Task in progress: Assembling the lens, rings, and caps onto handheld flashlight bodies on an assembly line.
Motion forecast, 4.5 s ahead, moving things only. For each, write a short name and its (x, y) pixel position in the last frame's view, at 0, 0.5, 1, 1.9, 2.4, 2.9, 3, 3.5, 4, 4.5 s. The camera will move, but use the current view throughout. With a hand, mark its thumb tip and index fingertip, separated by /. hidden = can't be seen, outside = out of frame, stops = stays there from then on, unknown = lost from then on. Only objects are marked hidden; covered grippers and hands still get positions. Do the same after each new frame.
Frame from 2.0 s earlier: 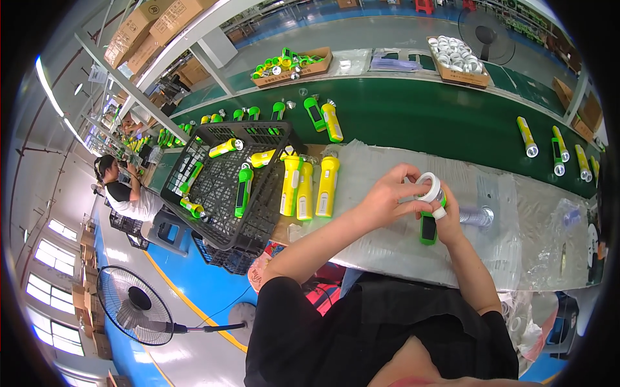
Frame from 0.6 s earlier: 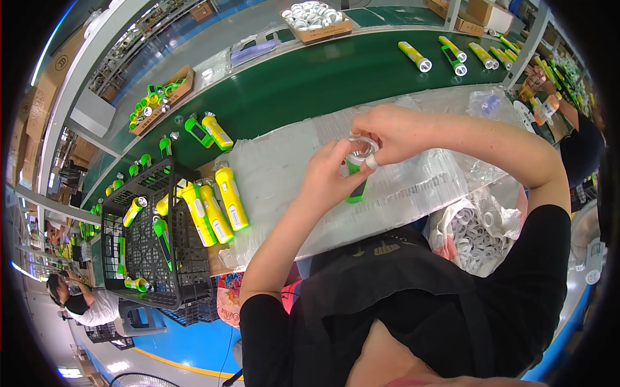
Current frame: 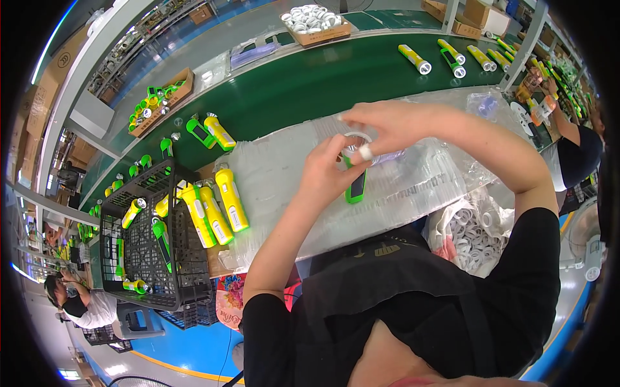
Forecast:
green and yellow flashlight: (356, 181) (355, 179) (366, 224) (378, 63) stops
white plastic ring: (356, 143) (352, 138) (366, 219) (384, 72) stops
green and yellow flashlight: (220, 134) (220, 134) (220, 134) (265, 111) (353, 208) (356, 220) (361, 219) (393, 206) (396, 214) (421, 128)
left hand: (366, 163)/(356, 143) (360, 160)/(349, 140) (369, 223)/(362, 194) (277, 123)/(276, 116) (321, 157)/(317, 137) (334, 187)/(344, 181) (350, 196)/(358, 181) (364, 171)/(352, 143) (355, 164)/(347, 143) (339, 156)/(338, 147)
right hand: (359, 166)/(366, 133) (344, 146)/(358, 124) (354, 239)/(336, 230) (346, 85)/(342, 92) (349, 182)/(325, 192) (331, 210)/(319, 202) (335, 203)/(323, 196) (389, 177)/(375, 171) (388, 190)/(378, 180) (401, 117)/(413, 104)

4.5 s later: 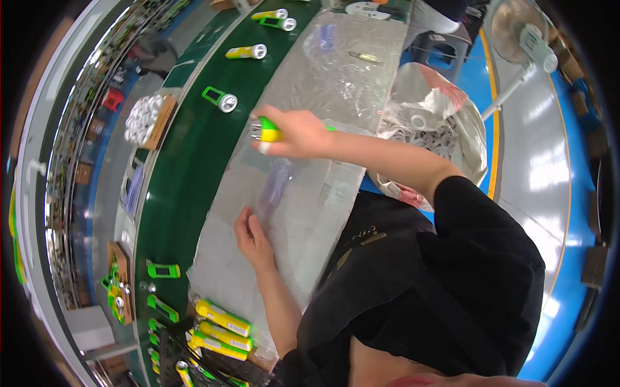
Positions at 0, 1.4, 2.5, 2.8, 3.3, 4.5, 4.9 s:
bunch of white plastic rings: hidden (412, 163) (412, 169) (410, 166) (410, 167) (311, 98) (234, 260)
left hand: (254, 214)/(248, 206) (399, 154)/(390, 133) (405, 186)/(401, 166) (403, 183)/(401, 167) (410, 175)/(411, 154) (323, 115)/(294, 85) (243, 264)/(210, 256)
right hand: (259, 145)/(259, 119) (431, 155)/(435, 139) (424, 185)/(414, 166) (420, 180)/(413, 166) (412, 175)/(409, 166) (321, 110)/(302, 95) (244, 263)/(223, 253)

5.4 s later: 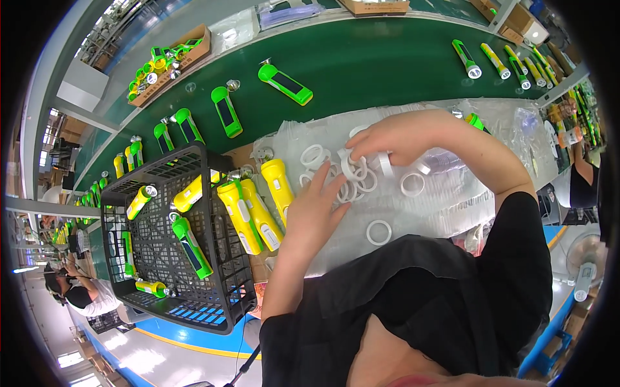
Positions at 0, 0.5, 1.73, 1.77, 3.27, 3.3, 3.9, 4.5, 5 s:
green and yellow flashlight: (475, 123) (475, 123) (481, 123) (484, 124) (462, 214) (463, 213) (450, 220) (463, 202) (434, 191)
clear round lens: hidden hidden hidden hidden hidden hidden (438, 193) (459, 176) (425, 171)
left hand: (345, 205)/(342, 175) (385, 240)/(394, 213) (449, 176)/(454, 143) (447, 178)/(452, 143) (433, 175)/(425, 146) (423, 174)/(416, 145) (431, 204)/(443, 180) (417, 181)/(415, 148) (383, 165)/(375, 133)
right hand: (391, 157)/(359, 157) (376, 141)/(369, 124) (473, 130)/(478, 114) (475, 130)/(480, 114) (459, 190)/(441, 177) (464, 189)/(444, 176) (440, 202)/(424, 187) (461, 186)/(443, 167) (423, 183)/(412, 158)

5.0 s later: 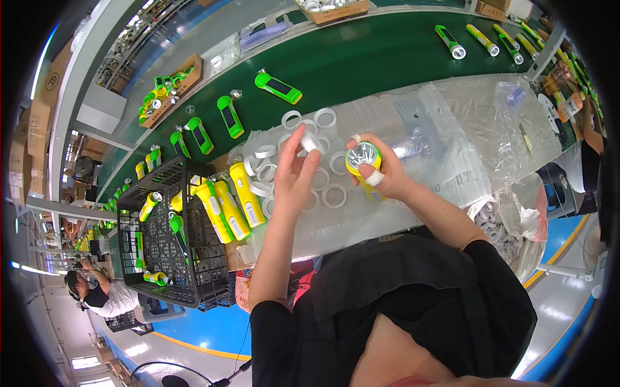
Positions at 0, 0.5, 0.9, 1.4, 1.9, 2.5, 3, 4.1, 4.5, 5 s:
green and yellow flashlight: (368, 174) (364, 178) (374, 177) (378, 181) (377, 176) (379, 177) (384, 197) (436, 34) stops
white plastic ring: (311, 143) (345, 158) (370, 152) (382, 151) (379, 143) (383, 143) (417, 166) (446, 44) stops
green and yellow flashlight: (278, 88) (278, 88) (278, 88) (278, 88) (278, 88) (278, 88) (278, 88) (381, 138) (383, 209) (406, 198)
clear round lens: (362, 157) (367, 154) (370, 153) (382, 150) (380, 140) (383, 140) hidden (448, 45) stops
left hand: (321, 156)/(309, 128) (353, 182)/(348, 157) (374, 181)/(368, 148) (391, 172)/(380, 148) (393, 163)/(379, 142) (394, 163)/(382, 143) (389, 229)/(391, 156) (375, 158)/(374, 139) (341, 166)/(362, 167) (377, 163)/(369, 133)
right hand: (357, 168)/(350, 146) (351, 171)/(343, 147) (382, 169)/(370, 140) (396, 163)/(388, 147) (383, 160)/(387, 130) (384, 167)/(390, 136) (411, 182)/(404, 148) (373, 107)/(367, 112) (367, 209)/(355, 193) (399, 168)/(387, 158)

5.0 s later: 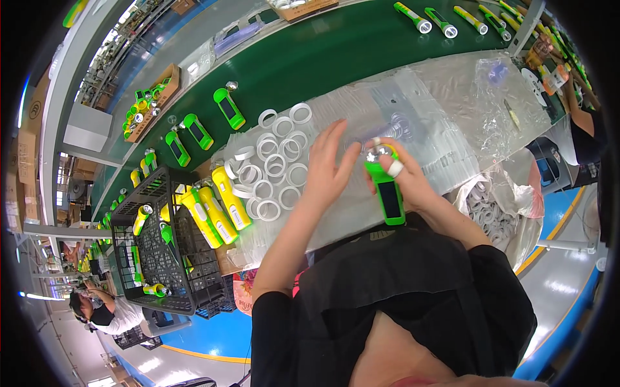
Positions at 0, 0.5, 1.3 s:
green and yellow flashlight: (387, 186) (391, 189) (371, 172)
left hand: (356, 152)/(346, 123) (353, 165)/(355, 135) (340, 137)/(337, 109)
right hand: (379, 156)/(367, 146) (377, 164)/(363, 154) (361, 152)/(346, 142)

